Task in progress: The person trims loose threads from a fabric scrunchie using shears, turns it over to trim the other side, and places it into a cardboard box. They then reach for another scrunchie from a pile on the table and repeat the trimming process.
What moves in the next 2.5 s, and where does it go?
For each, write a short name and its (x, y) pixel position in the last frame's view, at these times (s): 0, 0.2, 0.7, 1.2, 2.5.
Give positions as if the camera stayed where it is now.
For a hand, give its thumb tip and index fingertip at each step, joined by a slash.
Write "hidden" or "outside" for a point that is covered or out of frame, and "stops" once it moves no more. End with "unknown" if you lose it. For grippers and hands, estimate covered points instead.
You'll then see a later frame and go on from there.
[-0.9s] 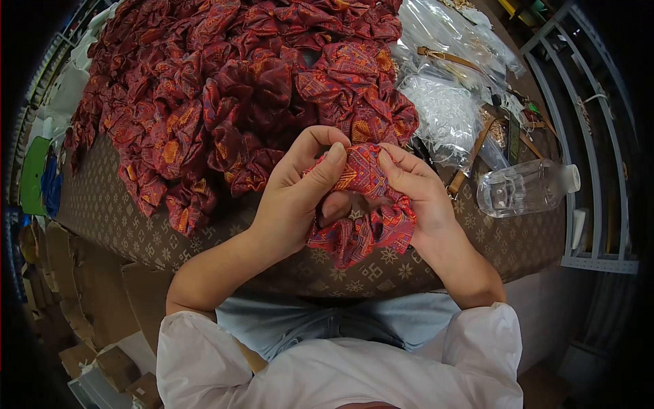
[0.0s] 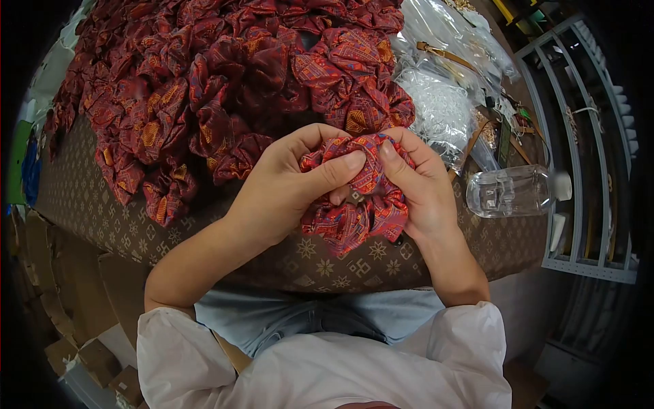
red patterned fabric scrunchie: (356, 192) (360, 194) (351, 201) (359, 196) (324, 168)
black thread shears: hidden hidden hidden (411, 235) (475, 152)
left hand: (360, 160)/(353, 148) (363, 167)/(360, 141) (376, 199)/(382, 130) (365, 208)/(377, 153) (338, 157)/(337, 80)
right hand: (387, 146)/(372, 143) (386, 143)/(374, 137) (374, 149)/(385, 151) (375, 147)/(371, 142) (474, 148)/(455, 153)

